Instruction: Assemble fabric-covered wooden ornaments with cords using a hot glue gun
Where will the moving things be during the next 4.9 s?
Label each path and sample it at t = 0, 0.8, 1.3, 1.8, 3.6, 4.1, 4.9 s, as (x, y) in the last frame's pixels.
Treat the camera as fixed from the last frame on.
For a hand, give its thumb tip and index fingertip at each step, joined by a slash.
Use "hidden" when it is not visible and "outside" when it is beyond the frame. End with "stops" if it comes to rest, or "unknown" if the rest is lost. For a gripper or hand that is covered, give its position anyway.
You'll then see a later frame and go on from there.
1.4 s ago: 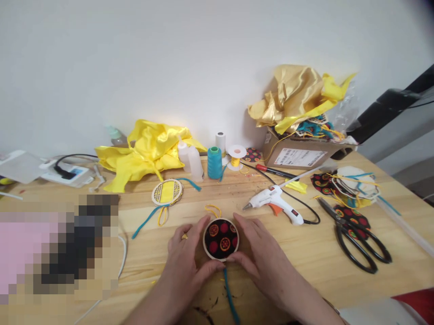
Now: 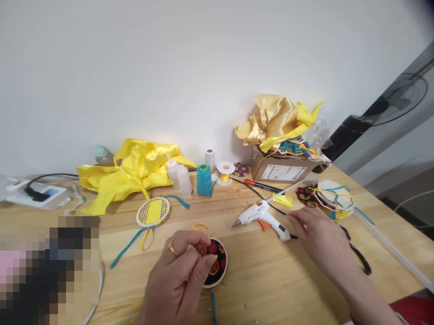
small yellow fabric piece: (282, 200) (259, 225) (220, 269) (221, 259) (201, 221) (204, 182) (206, 192)
white hot glue gun: (261, 217) (261, 217) (261, 217) (261, 217) hidden (260, 183) (257, 202)
left hand: (205, 257)/(207, 273) (203, 247)/(214, 235) (219, 260)/(221, 257) (222, 267)/(227, 254) (197, 233)/(199, 239) (201, 187)/(203, 192) (207, 201)/(211, 200)
right hand: (290, 215)/(289, 222) (268, 224)/(267, 236) (225, 264)/(227, 279) (228, 263)/(227, 277) unknown

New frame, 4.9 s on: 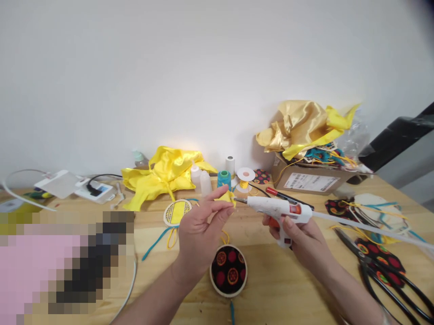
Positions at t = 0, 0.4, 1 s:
left hand: (230, 206)/(234, 206) (222, 198)/(223, 197) (228, 202)/(221, 186)

